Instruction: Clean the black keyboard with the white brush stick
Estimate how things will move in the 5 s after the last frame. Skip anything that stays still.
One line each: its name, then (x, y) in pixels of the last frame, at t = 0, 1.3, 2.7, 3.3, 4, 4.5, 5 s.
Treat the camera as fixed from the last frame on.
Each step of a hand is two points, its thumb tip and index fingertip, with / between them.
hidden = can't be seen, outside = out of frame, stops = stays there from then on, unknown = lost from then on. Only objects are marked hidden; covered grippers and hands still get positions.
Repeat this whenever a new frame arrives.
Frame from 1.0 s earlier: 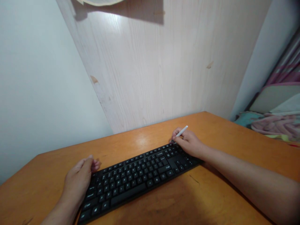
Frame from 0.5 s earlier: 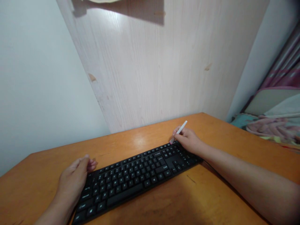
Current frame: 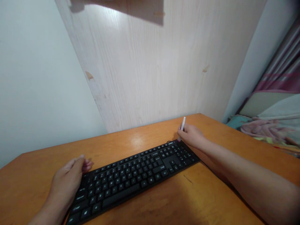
white brush with pink-tipped bristles: (182, 128) (183, 126) (181, 129) (175, 132) (180, 127) (166, 127) (105, 157)
left hand: (87, 156)/(90, 162) (88, 157)/(90, 162) (88, 156)/(90, 162) (87, 156)/(90, 162) (87, 156)/(91, 163) (87, 157)/(93, 164) (75, 152)/(93, 156)
right hand: (180, 132)/(180, 134) (179, 129)/(180, 132) (177, 131)/(177, 135) (169, 134)/(171, 137) (173, 129)/(174, 132) (158, 130)/(161, 135) (93, 162)/(102, 165)

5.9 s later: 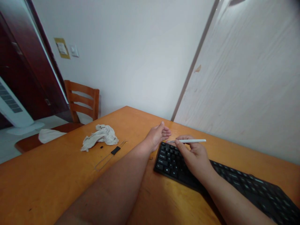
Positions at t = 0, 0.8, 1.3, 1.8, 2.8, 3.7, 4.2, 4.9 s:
white brush with pink-tipped bristles: (185, 141) (178, 149) (179, 148) (178, 148) (179, 147) (180, 147) (178, 147) (182, 145)
right hand: (177, 142)/(176, 143) (171, 150)/(171, 150) (171, 150)/(171, 150) (170, 149)/(171, 149) (171, 149)/(172, 149) (172, 148)/(172, 149) (172, 148)/(172, 149) (175, 146)/(176, 148)

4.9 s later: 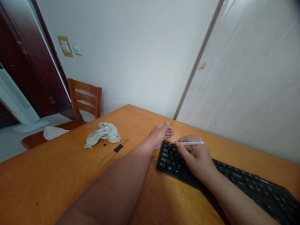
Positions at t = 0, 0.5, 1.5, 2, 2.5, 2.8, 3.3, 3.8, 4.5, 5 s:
white brush with pink-tipped bristles: (185, 143) (184, 145) (183, 144) (186, 143) (187, 142) (189, 142) (187, 142) (189, 142) (202, 132) (201, 141)
right hand: (178, 144)/(179, 146) (177, 145)/(177, 148) (177, 145)/(177, 148) (177, 144)/(177, 148) (180, 142)/(181, 145) (181, 142)/(181, 146) (180, 144)/(180, 147) (181, 143)/(181, 147) (192, 133)/(192, 137) (194, 142)/(195, 144)

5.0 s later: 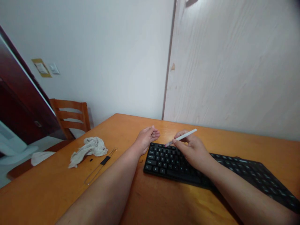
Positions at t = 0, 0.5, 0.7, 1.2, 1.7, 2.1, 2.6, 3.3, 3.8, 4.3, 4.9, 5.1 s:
white brush with pink-tipped bristles: (180, 137) (176, 143) (178, 142) (177, 141) (175, 142) (175, 141) (173, 143) (175, 142) (180, 139) stops
right hand: (174, 140)/(175, 141) (172, 146)/(172, 147) (172, 145)/(172, 146) (172, 144)/(171, 145) (171, 145)/(170, 147) (171, 145)/(170, 146) (171, 146)/(169, 147) (171, 146)/(169, 147) (175, 143)/(173, 143) (176, 144)/(174, 145) stops

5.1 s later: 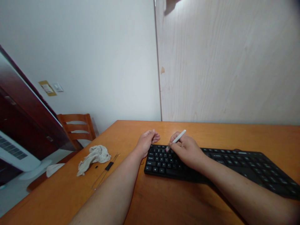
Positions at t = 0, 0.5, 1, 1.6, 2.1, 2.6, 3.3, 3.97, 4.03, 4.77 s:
white brush with pink-tipped bristles: (176, 140) (175, 142) (180, 138) (179, 138) (178, 140) (181, 137) (188, 128) (189, 114) (195, 105) (202, 59)
left hand: (155, 129)/(157, 135) (155, 129)/(157, 135) (155, 129)/(157, 135) (156, 129)/(157, 135) (156, 129)/(157, 135) (156, 130)/(157, 135) (156, 129)/(157, 134) (177, 128)/(178, 138) (176, 125)/(177, 136) unknown
right hand: (173, 145)/(171, 145) (173, 144)/(172, 146) (177, 142)/(177, 145) (176, 142)/(175, 145) (176, 144)/(174, 145) (179, 141)/(178, 143) (182, 128)/(183, 132) (182, 112)/(185, 118) (188, 102)/(190, 108) (210, 42)/(200, 58)

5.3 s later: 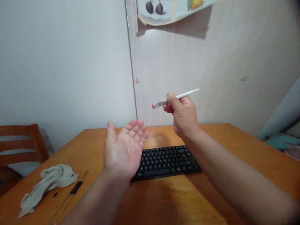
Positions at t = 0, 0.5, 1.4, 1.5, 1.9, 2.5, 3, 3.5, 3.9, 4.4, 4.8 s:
white brush with pink-tipped bristles: (174, 98) (191, 123) (161, 148) (160, 148) (160, 149) (162, 147) (163, 148) (165, 147) (166, 146) (164, 149) (165, 148)
left hand: (112, 122)/(137, 123) (113, 124)/(122, 130) (127, 135)/(133, 142) stops
right hand: (170, 93)/(170, 99) (185, 123)/(186, 125) (157, 150)/(155, 153) (157, 150)/(154, 154) (157, 150)/(155, 154) (157, 150)/(156, 154) (159, 149)/(158, 153) stops

